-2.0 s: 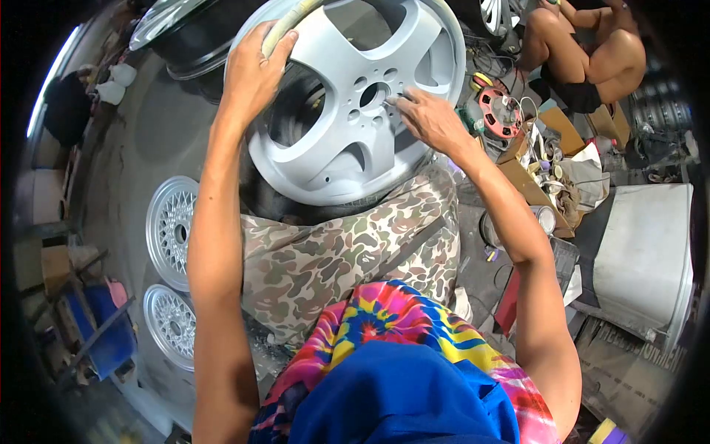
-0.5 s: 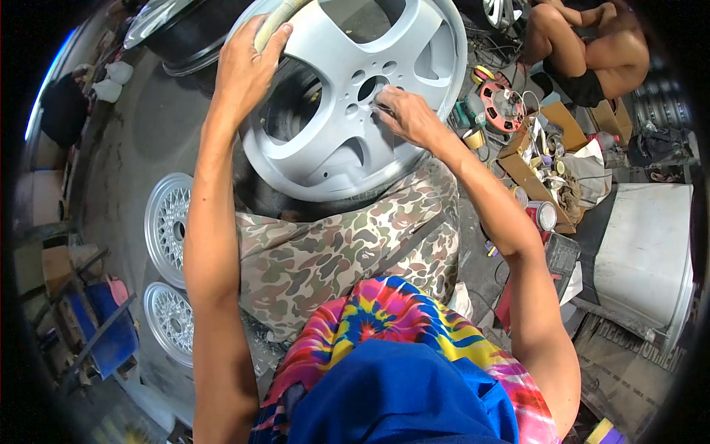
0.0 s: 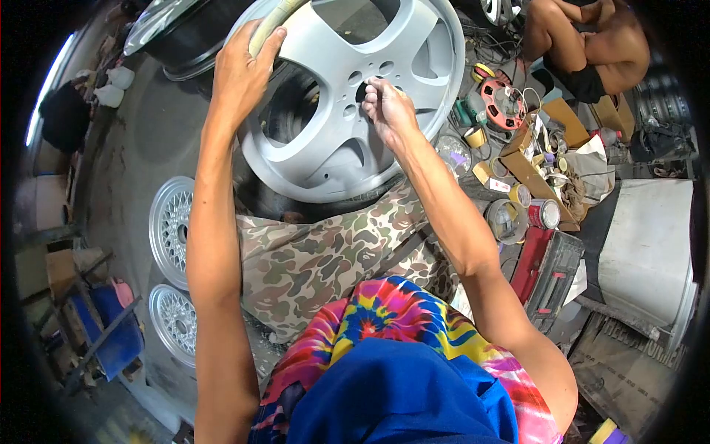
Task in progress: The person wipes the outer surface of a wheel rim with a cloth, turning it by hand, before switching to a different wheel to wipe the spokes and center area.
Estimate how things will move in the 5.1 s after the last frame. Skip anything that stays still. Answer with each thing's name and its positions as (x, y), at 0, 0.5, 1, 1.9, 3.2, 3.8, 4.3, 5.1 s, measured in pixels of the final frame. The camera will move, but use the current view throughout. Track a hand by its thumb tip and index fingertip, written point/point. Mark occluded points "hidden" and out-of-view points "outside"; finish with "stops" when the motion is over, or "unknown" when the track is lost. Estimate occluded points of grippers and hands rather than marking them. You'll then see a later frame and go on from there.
grey five-spoke wheel rim: (356, 89) (354, 89) (352, 89) (368, 90) (358, 88) (361, 86) (362, 82) (386, 86)
yellow sandpaper piece: (372, 106) (366, 107) (379, 109) (413, 147) hidden (417, 117) (456, 195) (456, 195)
left hand: (284, 28)/(274, 20) (284, 26)/(271, 20) (285, 27)/(273, 18) (286, 21)/(269, 13) (287, 22)/(273, 18) (288, 13)/outside (392, 148)/(381, 141) (432, 133)/(418, 134)
right hand: (372, 76)/(367, 78) (367, 108)/(370, 100) (377, 114)/(375, 104) (405, 131)/(409, 139) (378, 81)/(385, 75) (424, 106)/(429, 114) (402, 183)/(403, 185) (393, 183)/(408, 179)

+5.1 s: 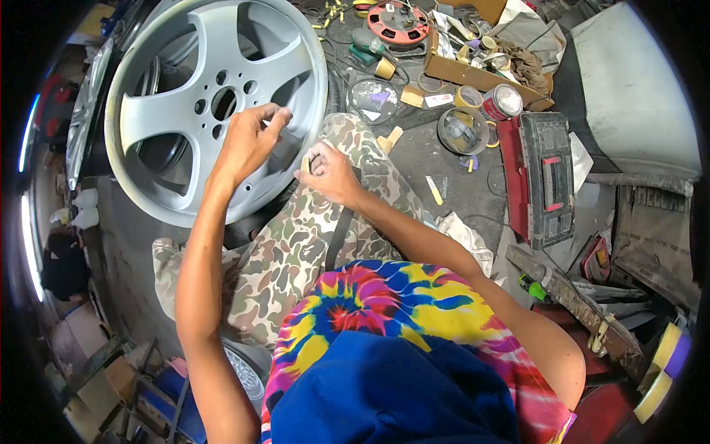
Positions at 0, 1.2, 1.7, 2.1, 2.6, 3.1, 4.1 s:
grey five-spoke wheel rim: (217, 107) (226, 105) (230, 97) (229, 100) (226, 101) (224, 103) (216, 106)
left hand: (286, 111)/(282, 117) (247, 193)/(240, 188) (256, 199)/(250, 189) stops
right hand: (299, 171)/(310, 158) (367, 147)/(376, 139) (373, 152)/(372, 141) (383, 132)/(388, 125) (371, 118)/(387, 104) (372, 116)/(379, 108) (370, 114)/(375, 118)

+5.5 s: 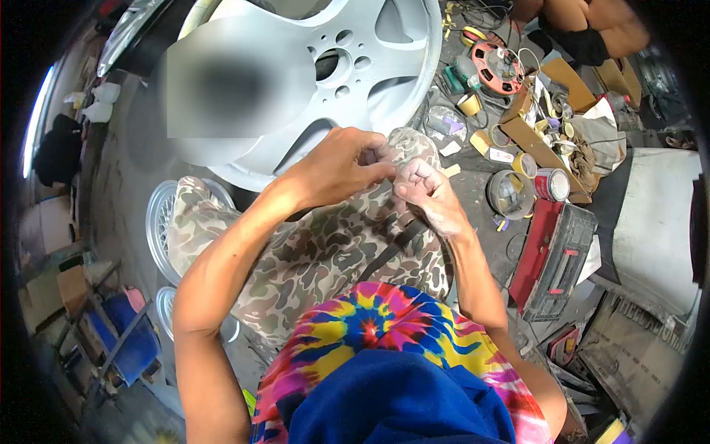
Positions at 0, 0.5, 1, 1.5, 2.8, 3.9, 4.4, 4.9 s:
grey five-spoke wheel rim: (314, 69) (305, 75) (302, 77) (308, 78) (303, 77) stops
pale folded sandpaper piece: (396, 172) (360, 121) (339, 100) (342, 106) (344, 97) (345, 96) (340, 99) (343, 103)
left hand: (391, 168)/(386, 166) (195, 9)/outside (205, 19)/(192, 24) (202, 26)/(190, 30) (195, 23)/(186, 24) (204, 18)/(203, 7) (203, 22)/(203, 22) (203, 23)/(202, 14)
right hand: (400, 183)/(402, 183) (363, 128)/(362, 115) (334, 101)/(332, 102) (340, 103)/(332, 113) (360, 104)/(346, 93) (381, 95)/(341, 87) (346, 108)/(335, 94) (352, 112)/(341, 99)

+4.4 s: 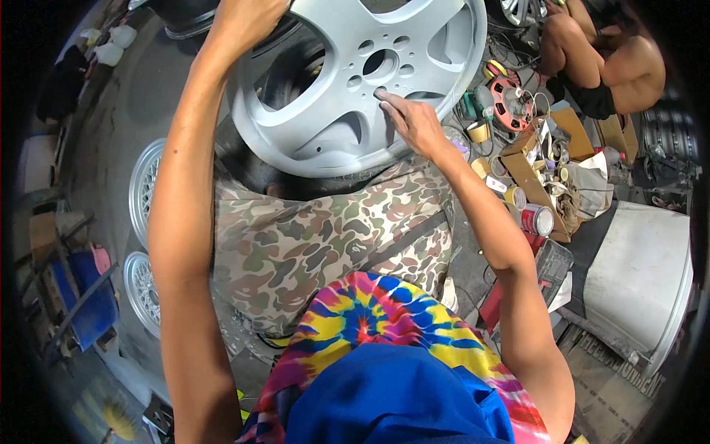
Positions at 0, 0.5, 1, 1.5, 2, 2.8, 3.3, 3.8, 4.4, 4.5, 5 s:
right hand: (386, 104)/(378, 88) (389, 110)/(381, 94) (387, 109)/(382, 93) (383, 100)/(387, 100) (386, 102)/(382, 95) (377, 95)/(377, 96) (398, 105)/(390, 92) (407, 112)/(385, 88) (379, 101)/(371, 106) (379, 93)/(369, 99) (399, 86)/(388, 87)

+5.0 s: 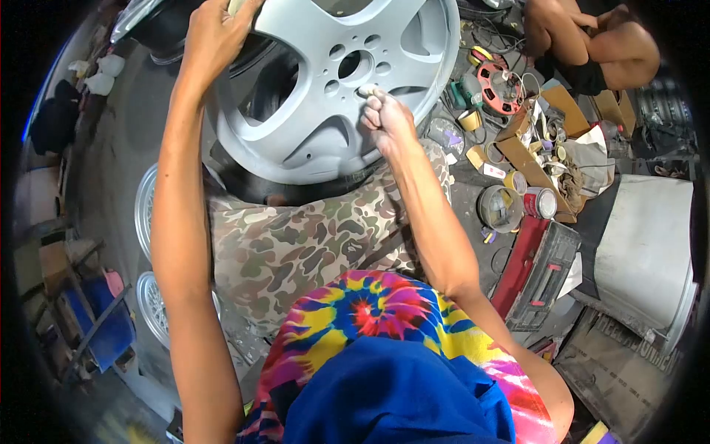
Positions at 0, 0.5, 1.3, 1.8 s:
pale folded sandpaper piece: (365, 91) (360, 95) (373, 118) (363, 106)
right hand: (376, 84)/(365, 87) (367, 86)/(354, 94) (381, 109)/(383, 126) (363, 93)/(371, 96)

